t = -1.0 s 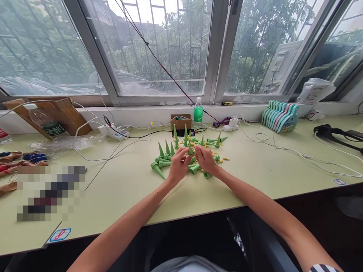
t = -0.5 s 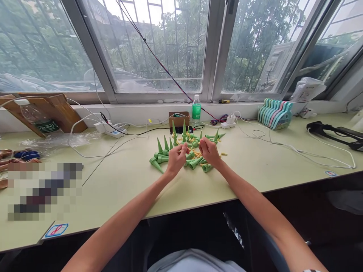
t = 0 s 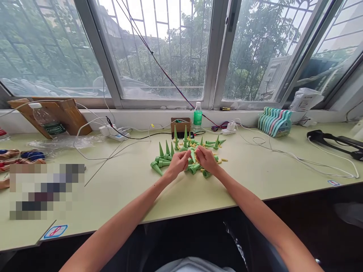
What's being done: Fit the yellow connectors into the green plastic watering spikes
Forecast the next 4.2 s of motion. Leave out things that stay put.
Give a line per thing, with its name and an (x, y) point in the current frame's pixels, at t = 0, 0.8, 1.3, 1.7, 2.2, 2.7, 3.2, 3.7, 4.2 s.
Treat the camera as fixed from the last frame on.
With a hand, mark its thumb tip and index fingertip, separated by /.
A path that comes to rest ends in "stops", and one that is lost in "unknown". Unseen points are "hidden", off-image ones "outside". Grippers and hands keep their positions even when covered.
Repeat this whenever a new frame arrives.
left hand: (192, 151)/(190, 161) (195, 153)/(192, 149) (190, 148)/(191, 160) (193, 153)/(192, 159) (194, 156)/(193, 152) (193, 155)/(193, 152) (193, 156)/(192, 154) (192, 157)/(194, 157) (194, 156)/(195, 154)

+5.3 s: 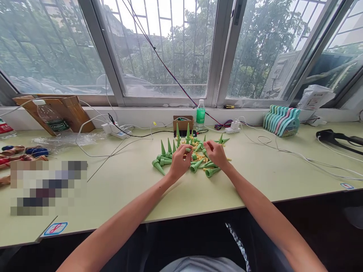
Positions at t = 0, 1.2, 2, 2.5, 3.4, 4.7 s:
small yellow connector: hidden hidden (198, 154) (197, 154) (198, 154) (198, 146)
right hand: (204, 144)/(205, 150) (199, 156)/(198, 158) (199, 155)/(198, 157) (198, 156)/(197, 158) (198, 155)/(199, 158) (200, 147)/(198, 150)

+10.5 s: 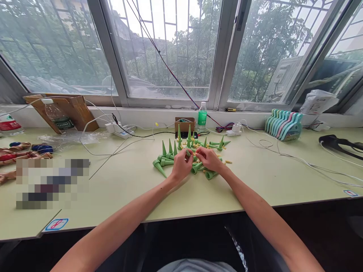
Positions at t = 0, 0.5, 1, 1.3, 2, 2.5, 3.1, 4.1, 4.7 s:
green plastic watering spike: (188, 154) (189, 155) (188, 156) (189, 155) (189, 154) (188, 153) (191, 152) (216, 144) (216, 146)
left hand: (192, 156)/(193, 156) (193, 156)/(194, 156) (193, 156)/(193, 156) (194, 156)/(194, 157) (194, 156)/(194, 155) (193, 155)/(193, 150) (194, 157)/(194, 148) (193, 155)/(193, 154) (197, 157)/(198, 157)
right hand: (196, 155)/(197, 157) (196, 153)/(201, 159) (196, 154)/(199, 158) (197, 153)/(203, 159) (197, 152)/(204, 160) (194, 156)/(194, 153) (194, 157)/(193, 156) (216, 147)/(217, 150) (220, 144)/(221, 147)

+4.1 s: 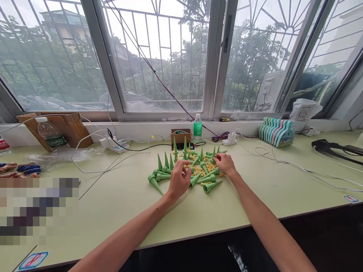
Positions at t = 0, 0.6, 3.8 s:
left hand: (190, 168)/(191, 167) (195, 170)/(196, 169) (169, 142)/(169, 141)
right hand: (215, 158)/(215, 161) (218, 154)/(219, 157) (176, 224)/(192, 229)

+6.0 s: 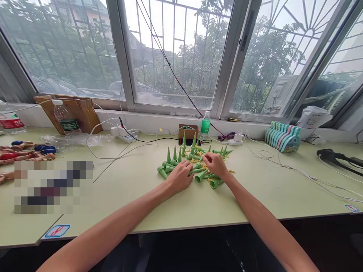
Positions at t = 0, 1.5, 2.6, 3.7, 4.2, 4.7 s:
green plastic watering spike: hidden (191, 163) (183, 160) stops
small yellow connector: hidden (196, 168) (195, 162) stops
left hand: (193, 173)/(192, 174) (195, 167)/(187, 171) (191, 162)/(186, 168) (190, 159)/(186, 170) stops
right hand: (204, 156)/(207, 162) (197, 169)/(197, 172) (197, 163)/(197, 165) (194, 163)/(193, 165) stops

